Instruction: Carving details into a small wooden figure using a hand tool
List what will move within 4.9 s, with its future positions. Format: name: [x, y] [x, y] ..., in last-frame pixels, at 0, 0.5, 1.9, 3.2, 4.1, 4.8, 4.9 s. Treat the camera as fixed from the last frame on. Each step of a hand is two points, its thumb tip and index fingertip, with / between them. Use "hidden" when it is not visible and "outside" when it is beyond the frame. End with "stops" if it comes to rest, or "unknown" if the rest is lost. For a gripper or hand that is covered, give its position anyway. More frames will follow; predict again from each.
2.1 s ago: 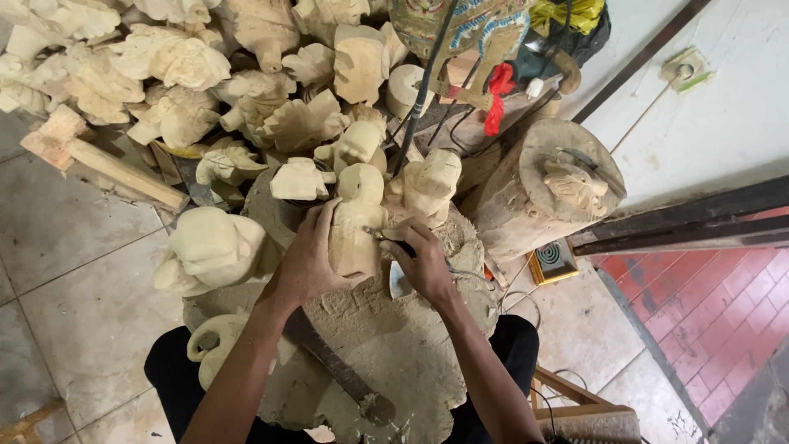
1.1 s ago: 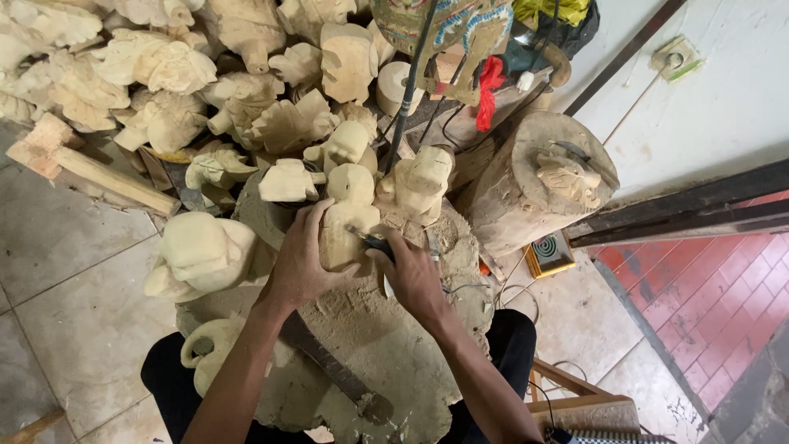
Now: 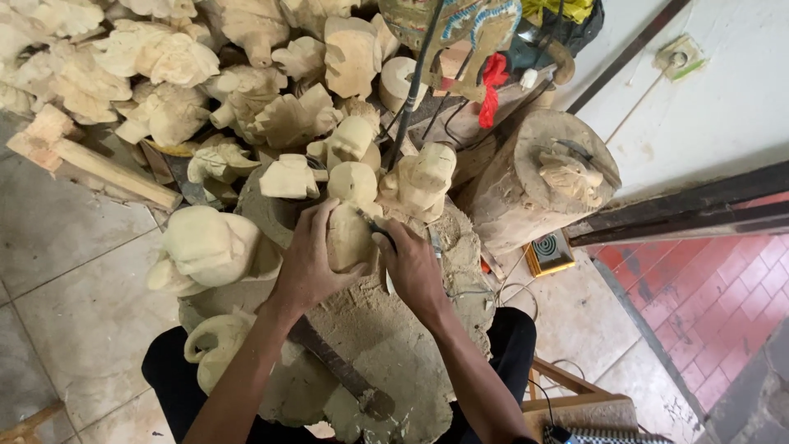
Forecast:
right hand: [371, 235]/[377, 240] [363, 240]/[366, 245] [390, 231]/[392, 225] [387, 240]/[385, 236] [374, 243]/[373, 237] [380, 238]/[378, 235] [390, 232]/[389, 228]

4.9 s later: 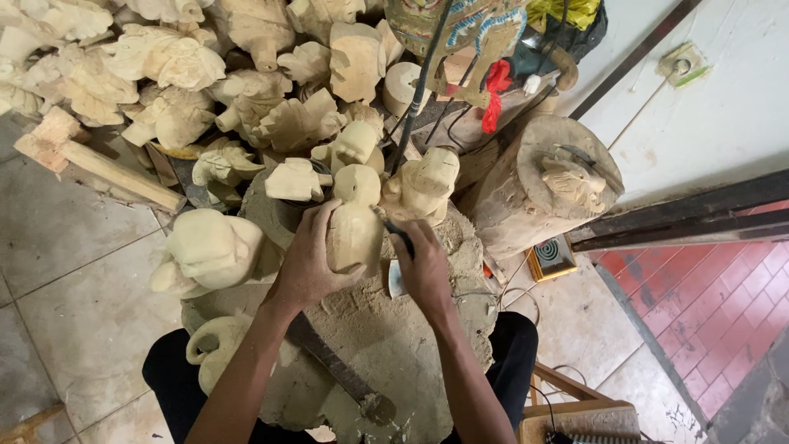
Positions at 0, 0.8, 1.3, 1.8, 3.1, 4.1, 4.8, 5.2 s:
black pen-shaped rotary carving tool: [406, 242] [398, 254] [408, 243] [408, 262] [418, 242] [411, 261] [423, 252] [428, 243]
right hand: [393, 237]/[392, 232] [382, 252]/[380, 245] [395, 241]/[390, 232] [390, 267]/[379, 254] [399, 243]/[394, 234] [390, 265]/[381, 258] [405, 251]/[398, 245] [413, 239]/[410, 227]

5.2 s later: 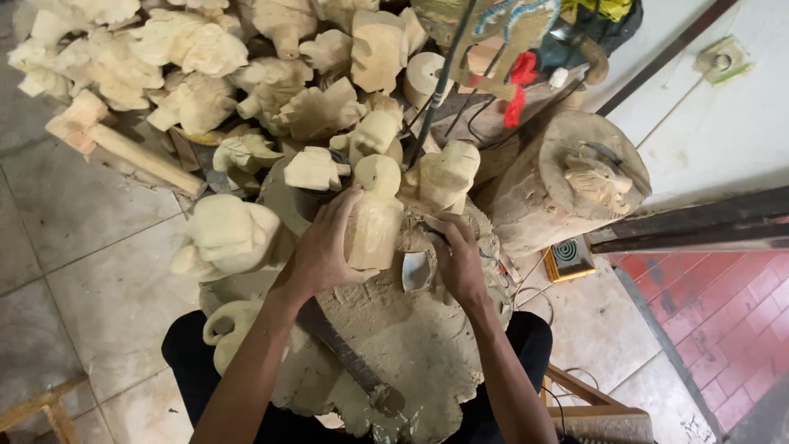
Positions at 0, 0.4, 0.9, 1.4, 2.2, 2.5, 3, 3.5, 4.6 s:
black pen-shaped rotary carving tool: [444, 238] [438, 240] [429, 254] [423, 250] [431, 237] [420, 256] [425, 258] [428, 239] [423, 245]
right hand: [428, 234]/[425, 221] [419, 233]/[415, 219] [404, 255]/[399, 251] [396, 255]/[393, 251] [405, 235]/[399, 231] [397, 262]/[394, 258] [402, 262]/[396, 259] [401, 241]/[398, 239] [393, 246]/[389, 240]

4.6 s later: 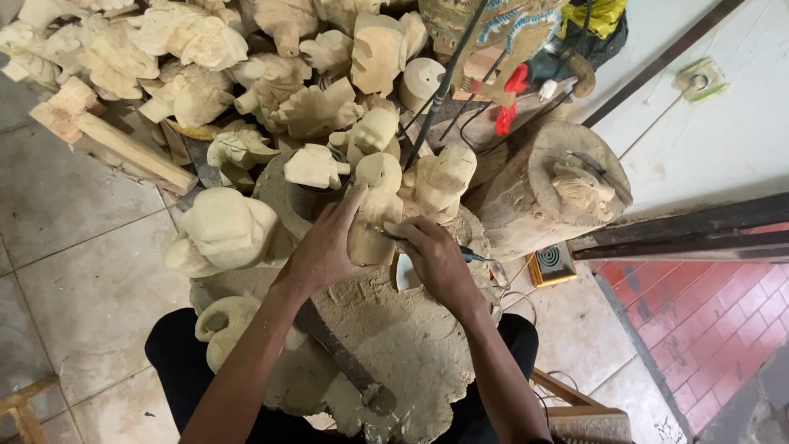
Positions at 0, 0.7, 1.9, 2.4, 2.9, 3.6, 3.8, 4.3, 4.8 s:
right hand: [393, 244]/[390, 238] [396, 253]/[387, 250] [396, 242]/[394, 233] [401, 242]/[394, 237] [401, 241]/[393, 236] [406, 230]/[405, 221] [402, 232]/[401, 226] [398, 243]/[400, 244] [399, 253]/[399, 255]

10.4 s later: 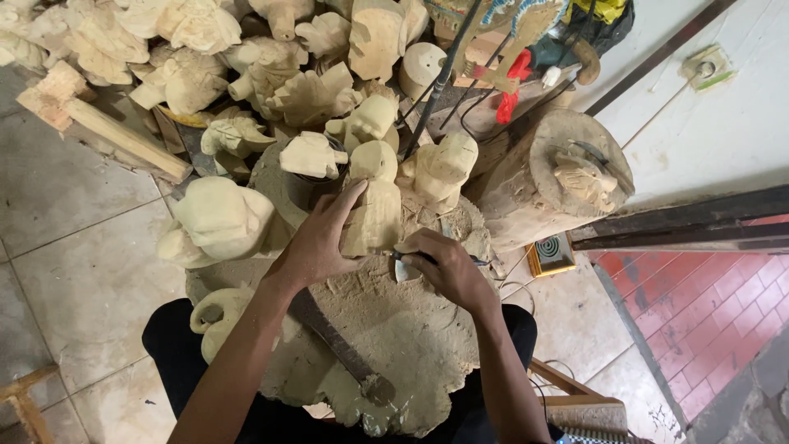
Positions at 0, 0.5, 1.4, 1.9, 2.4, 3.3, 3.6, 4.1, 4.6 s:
black pen-shaped rotary carving tool: [432, 259] [428, 256] [423, 258] [423, 261] [423, 263] [417, 261] [411, 260] [415, 247] [414, 246]
right hand: [401, 259]/[402, 255] [400, 258]/[398, 253] [397, 260]/[399, 253] [393, 264]/[390, 257] [386, 266]/[387, 261] [383, 262]/[384, 264] [382, 259]/[383, 259] [386, 242]/[387, 238] [383, 240]/[386, 239]

